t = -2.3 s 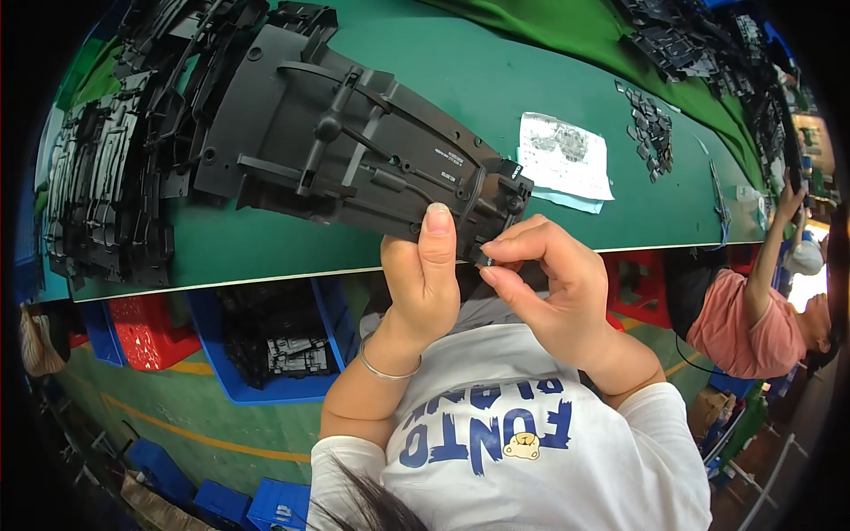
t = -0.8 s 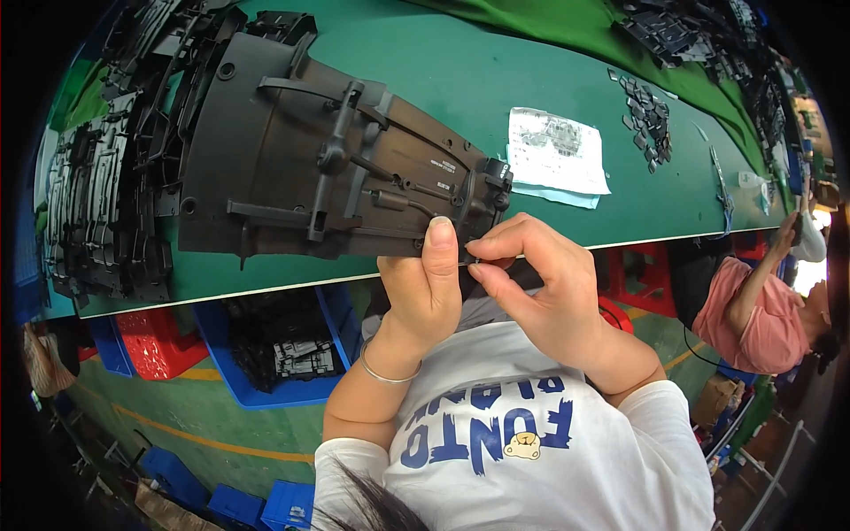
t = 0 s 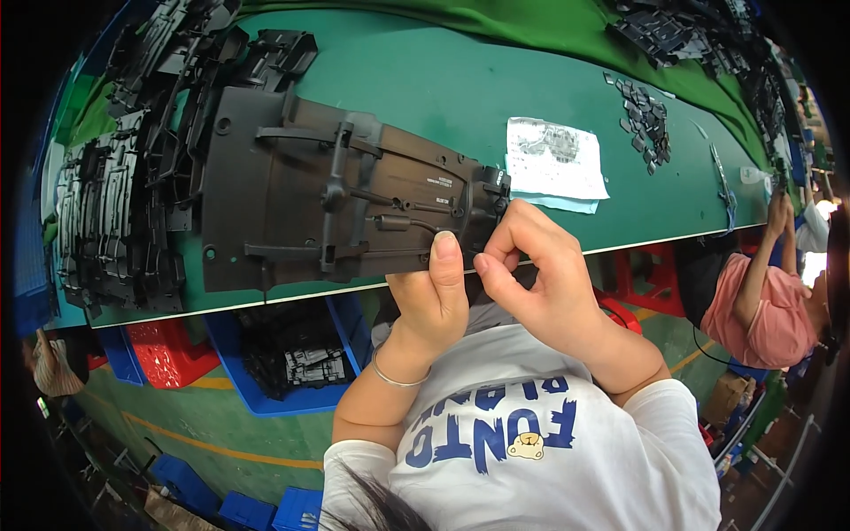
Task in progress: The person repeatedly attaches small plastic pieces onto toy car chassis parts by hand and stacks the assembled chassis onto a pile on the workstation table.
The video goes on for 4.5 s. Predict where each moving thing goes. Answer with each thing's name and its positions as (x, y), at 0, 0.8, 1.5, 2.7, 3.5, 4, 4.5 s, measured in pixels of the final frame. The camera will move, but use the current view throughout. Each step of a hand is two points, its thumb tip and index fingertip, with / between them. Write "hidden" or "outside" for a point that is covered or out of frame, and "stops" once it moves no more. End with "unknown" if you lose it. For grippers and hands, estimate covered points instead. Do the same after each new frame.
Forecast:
black toy car chassis: (359, 196) outside hidden hidden hidden hidden hidden
black toy car chassis: hidden hidden hidden (522, 195) (400, 203) (403, 209) (398, 219)
left hand: (443, 236)/(457, 216) (460, 280)/(421, 172) (471, 231)/(452, 174) (457, 275)/(471, 192) (436, 225)/(435, 186) (433, 234)/(425, 187) (427, 243)/(414, 187)
right hand: (485, 265)/(503, 263) outside outside (515, 124)/(476, 78) (629, 135)/(635, 125) (626, 135)/(633, 126) (623, 141)/(624, 133)

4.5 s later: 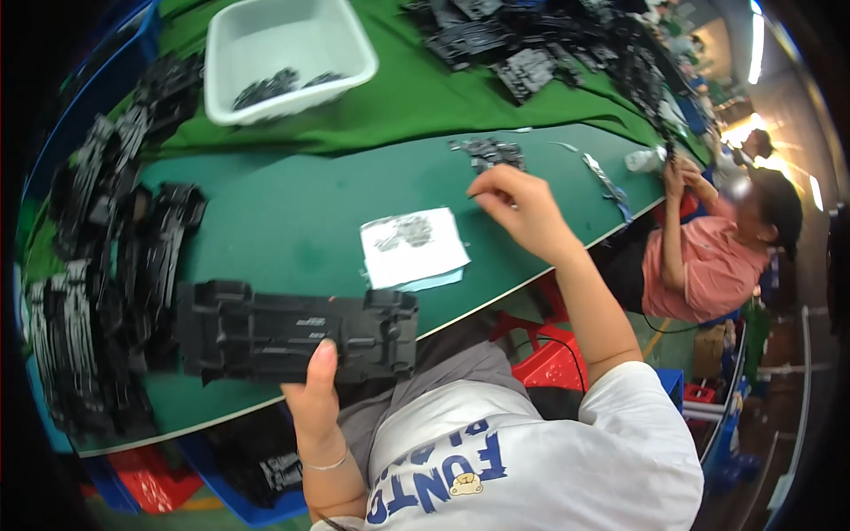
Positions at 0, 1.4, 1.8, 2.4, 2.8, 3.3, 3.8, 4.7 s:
small black plastic piece: (470, 196) (405, 231) (411, 235) (423, 242) (415, 285) (404, 241) (411, 225) (396, 296)
left hand: (326, 349)/(306, 304) (354, 343)/(350, 334) (354, 344)/(352, 337) (355, 342)/(354, 332) (361, 339)/(363, 335) (364, 340)/(364, 336) stops
right hand: (483, 196)/(481, 190) (422, 227)/(410, 221) unknown

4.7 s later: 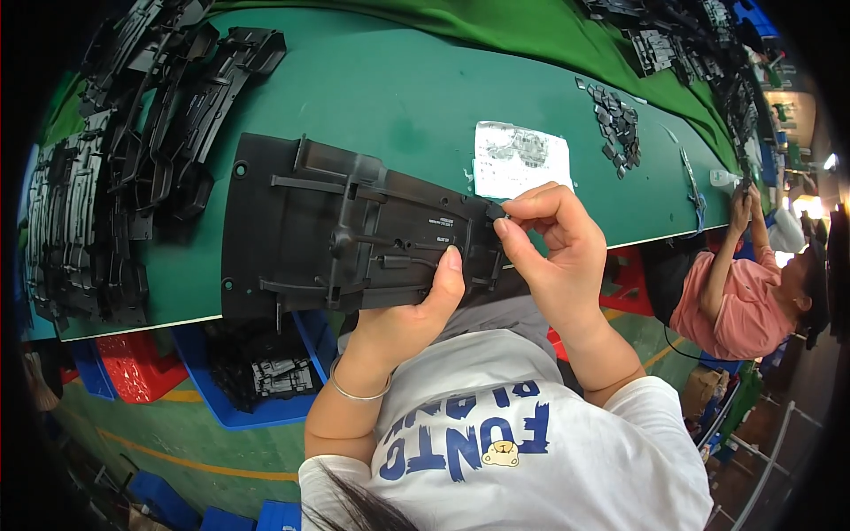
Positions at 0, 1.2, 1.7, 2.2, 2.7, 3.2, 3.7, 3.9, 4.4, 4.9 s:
black toy car chassis: (379, 236) (369, 245) (367, 238) (376, 234) (379, 233) (376, 232) (374, 216) stops
small black plastic piece: hidden hidden (614, 166) (523, 149) (517, 147) (519, 144) (535, 231) (483, 297) (477, 287) (474, 286)
left hand: (457, 251)/(457, 246) (448, 255)/(448, 249) (438, 251)/(436, 245) (448, 247)/(445, 248) (459, 252)/(456, 255) (459, 251)/(454, 254) (456, 241)/(454, 244) (458, 238)/(457, 240) (458, 241)/(456, 241) (460, 245)/(458, 245)
right hand: (502, 225)/(515, 213) (526, 215)/(534, 194) (618, 174)/(624, 167) (544, 160)/(537, 144) (530, 151)/(520, 137) (535, 150)/(526, 131) (542, 244)/(546, 224) (492, 310)/(498, 290) (481, 301)/(491, 286) (482, 302)/(487, 288)

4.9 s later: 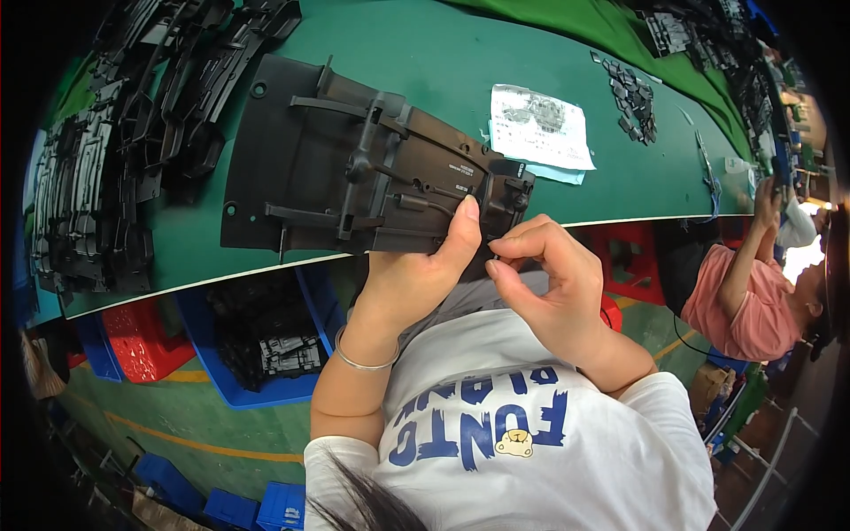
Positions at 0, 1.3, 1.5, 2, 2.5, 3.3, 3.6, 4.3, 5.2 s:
black toy car chassis: (388, 170) (382, 169) (384, 177) (361, 258) (52, 212) hidden hidden hidden hidden
black toy car chassis: hidden hidden hidden hidden hidden (666, 32) (713, 51) (431, 203) (402, 213)
small black plastic piece: hidden hidden hidden hidden hidden hidden hidden (587, 54) (568, 117)
left hand: (475, 205)/(472, 207) (437, 186)/(442, 165) (466, 220)/(464, 187) (327, 329)/(309, 222) (86, 188)/(43, 201) (279, 242)/(271, 219) (335, 268)/(337, 252) (500, 220)/(479, 150) (486, 218)/(481, 165)
right hand: (497, 270)/(503, 254) (556, 224)/(541, 200) (546, 218)/(510, 193) (515, 226)/(483, 213) (546, 181)/(528, 174) (622, 40)/(645, 20) (708, 79)/(714, 69) (593, 64)/(601, 59) (580, 122)/(574, 107)

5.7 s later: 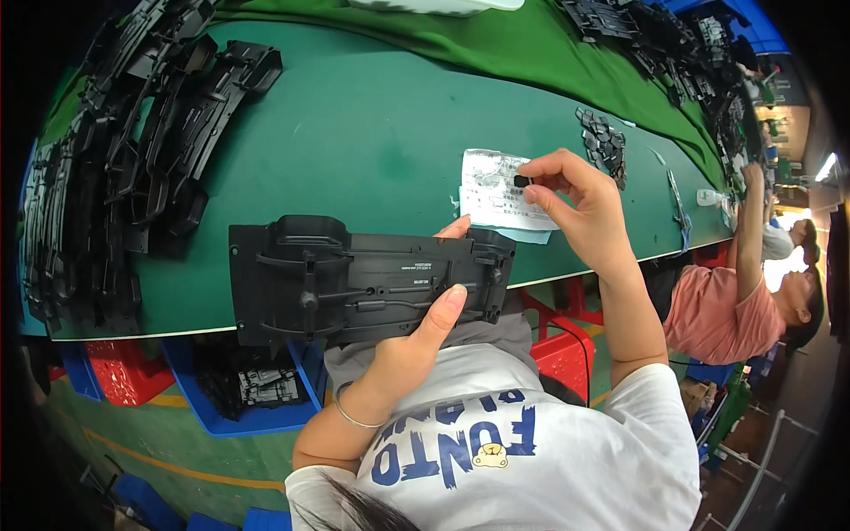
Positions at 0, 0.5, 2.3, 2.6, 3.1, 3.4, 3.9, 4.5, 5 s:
black toy car chassis: (376, 281) (374, 281) (385, 310) (386, 310) (385, 309) (387, 310) (387, 313) (378, 311) (382, 308)
small black plastic piece: (522, 181) (502, 175) (488, 255) (486, 255) (486, 255) (487, 252) (486, 250) (478, 248) (475, 247)
left hand: (465, 288)/(463, 230) (466, 288)/(464, 232) (480, 290)/(455, 221) (481, 290)/(466, 232) (478, 290)/(454, 222) (473, 291)/(453, 242) (474, 294)/(455, 251) (466, 290)/(447, 243) (464, 289)/(448, 237)
right hand: (532, 190)/(529, 172) (517, 183)/(502, 164) (494, 267)/(503, 256) (493, 265)/(501, 254) (493, 263)/(500, 251) (496, 262)/(501, 247) (494, 262)/(496, 246) (599, 199)/(602, 187) (602, 178)/(610, 172)

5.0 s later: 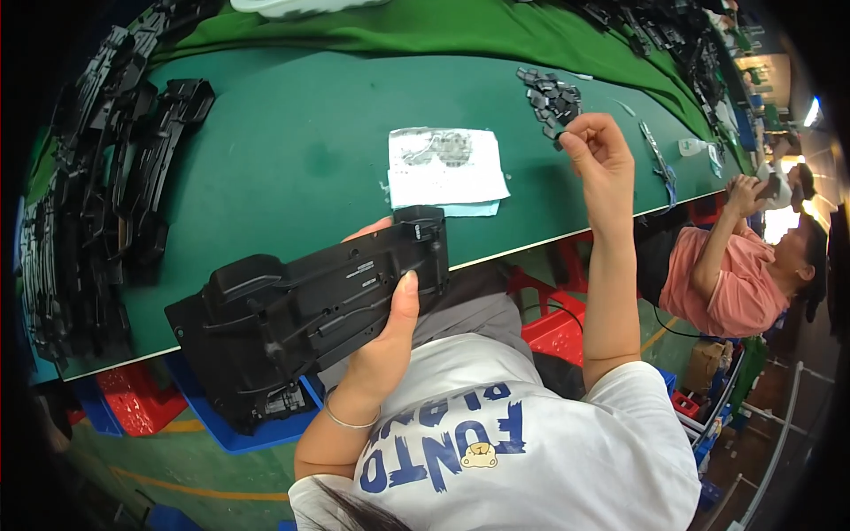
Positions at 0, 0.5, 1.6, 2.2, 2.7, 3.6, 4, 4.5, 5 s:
black toy car chassis: (323, 305) (327, 306) (342, 300) (341, 298) (327, 292) (320, 288) (323, 291) (329, 291) (326, 283)
small black plastic piece: (416, 231) (424, 230) (433, 228) (432, 227) (423, 222) (420, 222) (425, 224) (428, 227) (426, 220)
small black plastic piece: (560, 137) (472, 145) (439, 151) (440, 139) (465, 223) (435, 301) stops
left hand: (412, 275)/(385, 225) (419, 274)/(392, 223) (426, 276)/(398, 225) (425, 273)/(397, 223) (419, 265)/(396, 221) (379, 266)/(393, 221) (386, 269)/(395, 221) stops
right hand: (558, 137)/(565, 129) (480, 157)/(479, 138) (456, 150)/(449, 138) (456, 149)/(456, 139) (474, 230)/(478, 206) (442, 310)/(442, 296) (444, 312)/(444, 296) (444, 312)/(446, 299) (443, 311)/(443, 277)

